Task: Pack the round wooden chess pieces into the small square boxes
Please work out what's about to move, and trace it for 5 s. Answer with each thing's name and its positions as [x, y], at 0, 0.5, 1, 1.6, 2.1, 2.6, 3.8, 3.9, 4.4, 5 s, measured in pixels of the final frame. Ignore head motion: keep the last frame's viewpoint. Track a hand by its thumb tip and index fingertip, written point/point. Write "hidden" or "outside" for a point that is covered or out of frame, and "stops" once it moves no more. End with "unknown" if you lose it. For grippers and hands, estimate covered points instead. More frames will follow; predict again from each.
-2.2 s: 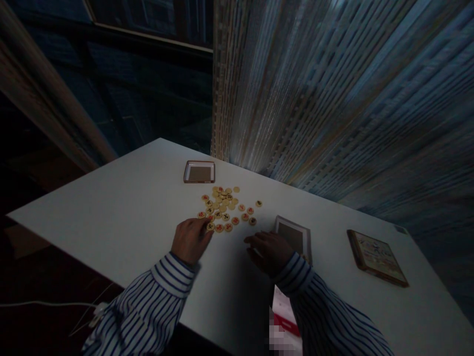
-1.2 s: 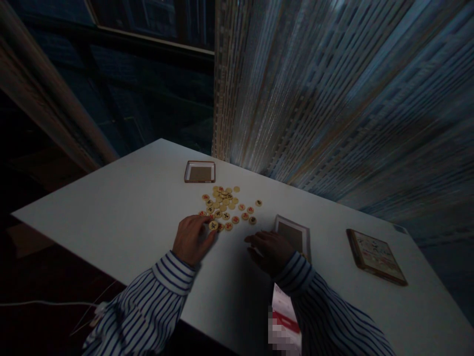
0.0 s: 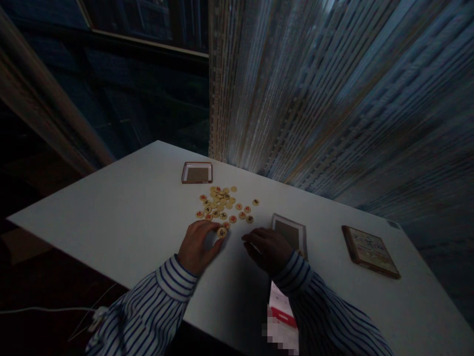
round wooden chess piece with black character: [222, 232] [236, 240] [247, 244] [255, 247] [264, 248] [272, 248] [281, 245] [282, 245] [285, 243] [288, 241]
left hand: [220, 237]/[219, 226] [233, 243]/[235, 232] [243, 248]/[246, 237] [253, 251]/[256, 240] [263, 254]/[265, 245] [266, 247]/[270, 244] [279, 243]/[280, 242] [280, 243]/[281, 241] [283, 240]/[283, 238] [287, 238]/[289, 238]
right hand: [247, 245]/[241, 240] [247, 244]/[239, 238] [252, 248]/[244, 241] [259, 251]/[253, 245] [269, 255]/[263, 244] [277, 256]/[272, 245] [285, 254]/[282, 242] [285, 253]/[282, 241] [287, 250]/[285, 238] [290, 247]/[289, 237]

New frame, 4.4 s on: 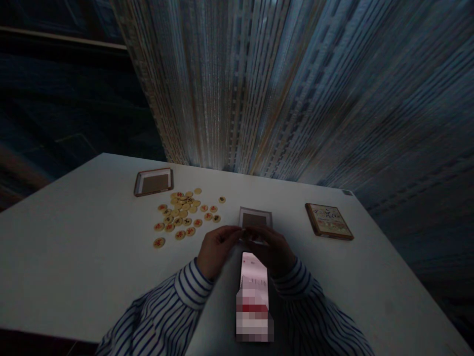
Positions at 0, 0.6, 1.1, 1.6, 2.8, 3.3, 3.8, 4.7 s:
round wooden chess piece with black character: [244, 235] [248, 233] [249, 233] [257, 231] [263, 231] [264, 227] [261, 230] [259, 234]
right hand: [246, 242]/[243, 231] [250, 238]/[248, 228] [252, 237]/[250, 230] [258, 236]/[256, 230] [264, 236]/[260, 228] [265, 232]/[261, 229] [260, 233]/[259, 234] [259, 237]/[259, 239]

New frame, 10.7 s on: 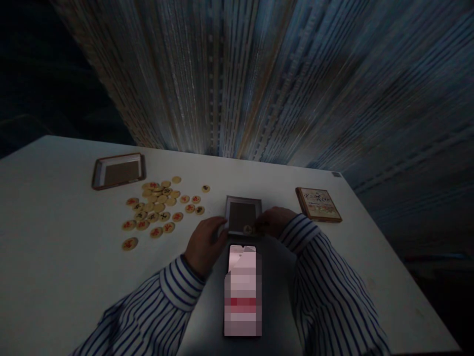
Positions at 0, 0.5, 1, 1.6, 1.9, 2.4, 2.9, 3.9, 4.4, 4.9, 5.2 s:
left hand: [226, 230]/[227, 221] [226, 230]/[227, 221] [222, 229]/[227, 221] [223, 229]/[227, 219] [221, 227]/[224, 223] [220, 226]/[224, 222] [211, 232]/[214, 232] [138, 231]/[143, 225] [140, 225]/[144, 220] [143, 225]/[143, 221] [149, 221]/[148, 213]
right hand: [261, 228]/[254, 229] [262, 226]/[255, 223] [265, 216]/[256, 211] [263, 214]/[258, 209] [258, 212]/[257, 211] [245, 215]/[243, 217] [235, 224]/[234, 227] [209, 231]/[207, 231] [206, 232]/[204, 230] [202, 231]/[200, 229] [198, 230]/[194, 228]

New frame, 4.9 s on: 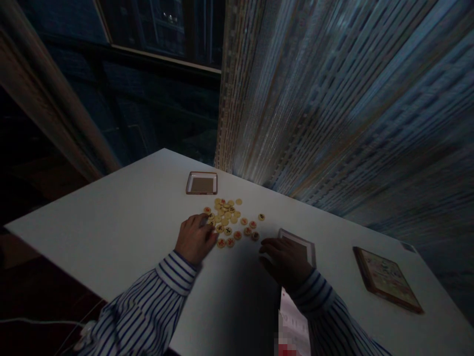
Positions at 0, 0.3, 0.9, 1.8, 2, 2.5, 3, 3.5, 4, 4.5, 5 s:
round wooden chess piece with black character: [219, 228] [220, 227] [220, 228] [224, 225] [227, 228] [251, 248] [276, 260] [281, 259] [284, 257] [286, 248] [293, 242]
left hand: [216, 233]/[214, 230] [219, 232]/[218, 224] [221, 232]/[220, 226] [225, 228]/[226, 221] [228, 233]/[230, 223] [252, 252]/[252, 242] [278, 271]/[279, 256] [280, 259]/[283, 256] [283, 254]/[285, 250] [286, 246]/[287, 244] [278, 247]/[279, 249]
right hand: [263, 258]/[260, 255] [260, 255]/[256, 252] [256, 253]/[252, 248] [260, 251]/[255, 248] [262, 248]/[257, 247] [267, 254]/[263, 251] [284, 264]/[279, 260] [292, 262]/[283, 257] [288, 263]/[286, 253] [290, 256]/[287, 248] [297, 250]/[295, 240]

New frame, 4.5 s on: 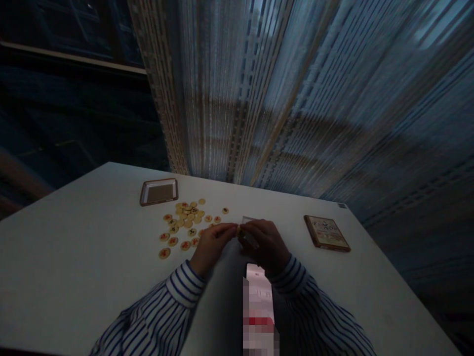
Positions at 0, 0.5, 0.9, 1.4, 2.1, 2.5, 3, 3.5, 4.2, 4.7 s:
round wooden chess piece with black character: [241, 231] [248, 224] [253, 219] [256, 220] [257, 229] [255, 233] [254, 238] [253, 239] [251, 241] [250, 244]
left hand: [237, 229]/[240, 227] [235, 232]/[238, 234] [234, 236]/[238, 236] [235, 239]/[239, 236] stops
right hand: [241, 237]/[239, 231] [249, 230]/[247, 222] [252, 225]/[251, 218] [255, 225]/[253, 220] [257, 234]/[254, 232] [256, 239]/[253, 237] [253, 240]/[254, 242] [253, 242]/[254, 245] [253, 243]/[253, 246] [253, 246]/[252, 248]

